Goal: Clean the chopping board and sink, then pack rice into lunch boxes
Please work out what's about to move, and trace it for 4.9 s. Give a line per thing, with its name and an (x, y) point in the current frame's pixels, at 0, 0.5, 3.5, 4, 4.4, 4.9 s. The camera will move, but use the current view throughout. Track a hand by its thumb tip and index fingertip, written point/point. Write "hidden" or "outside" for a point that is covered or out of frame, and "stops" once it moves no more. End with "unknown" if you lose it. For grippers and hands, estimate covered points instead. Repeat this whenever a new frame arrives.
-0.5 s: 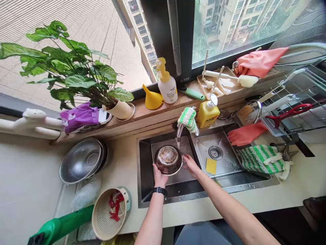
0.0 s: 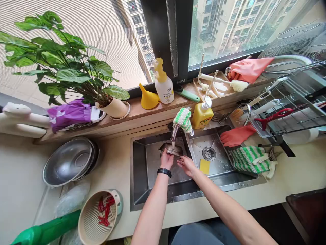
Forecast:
small stainless steel bowl: (171, 149) hidden (78, 157) stops
dark red chopping board: (309, 214) hidden outside outside (191, 234) (170, 161)
cleaver with black handle: hidden hidden outside outside outside (231, 184)
right hand: (180, 157)/(181, 155) (179, 168)/(184, 153) outside outside outside (238, 216)/(239, 220)

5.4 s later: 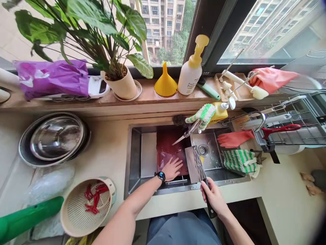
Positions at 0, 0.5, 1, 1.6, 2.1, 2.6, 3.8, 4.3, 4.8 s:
cleaver with black handle: (197, 168) (190, 168) (192, 169) (188, 157) (162, 149) (170, 148) (185, 153) (185, 157) (184, 158)
left hand: (179, 171)/(182, 163) (162, 141)/(162, 139) (180, 146)/(181, 147) (154, 148)/(152, 146) (160, 164)/(163, 163) (161, 164)/(163, 164) (162, 174)/(162, 177) (166, 178)/(166, 178) (148, 172)/(148, 172)
right hand: (200, 180)/(202, 186) (193, 180)/(196, 186) (196, 182)/(197, 189) (188, 166)/(186, 164) (169, 162)/(167, 159) (174, 159)/(173, 157) (184, 163)/(184, 163) (185, 164)/(184, 165) (186, 166)/(186, 167)

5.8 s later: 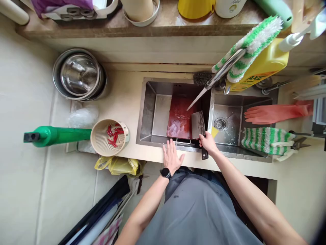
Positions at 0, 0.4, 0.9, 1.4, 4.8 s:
cleaver with black handle: (199, 127) (201, 129) (203, 130) (201, 131) (192, 106)
left hand: (182, 152)/(172, 141) (196, 159)/(193, 145) unknown
right hand: (199, 134)/(200, 135) (201, 137)/(203, 138) (203, 140)/(205, 143) (203, 141)/(205, 144) (190, 103)/(192, 104)

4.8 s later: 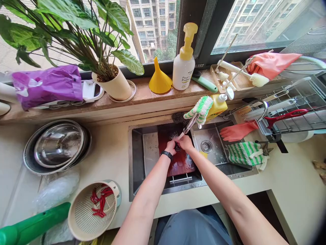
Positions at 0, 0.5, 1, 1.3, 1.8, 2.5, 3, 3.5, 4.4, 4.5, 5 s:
cleaver with black handle: (178, 142) (181, 145) (184, 148) (175, 147) (169, 156) (167, 163) (167, 160) (167, 160) (164, 155) (163, 152) (162, 148)

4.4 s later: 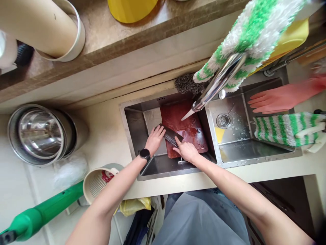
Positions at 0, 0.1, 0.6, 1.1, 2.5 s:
cleaver with black handle: (170, 135) (167, 133) (166, 127) (183, 116) (178, 126)
left hand: (160, 137)/(165, 129) (160, 144)/(158, 136) (171, 150)/(170, 147) (171, 155)/(168, 150) (171, 159)/(170, 157)
right hand: (174, 146)/(176, 136) (175, 145)/(175, 137) (175, 139)/(173, 136) (190, 130)/(189, 126) (186, 138)/(185, 134)

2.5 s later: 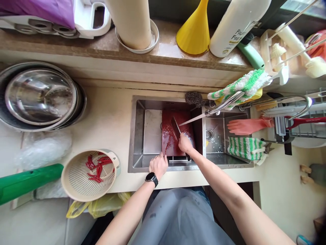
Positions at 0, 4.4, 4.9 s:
cleaver with black handle: (176, 129) (188, 127) (169, 129)
right hand: (181, 141)/(180, 137) (187, 145)/(187, 138) (174, 141)/(174, 140)

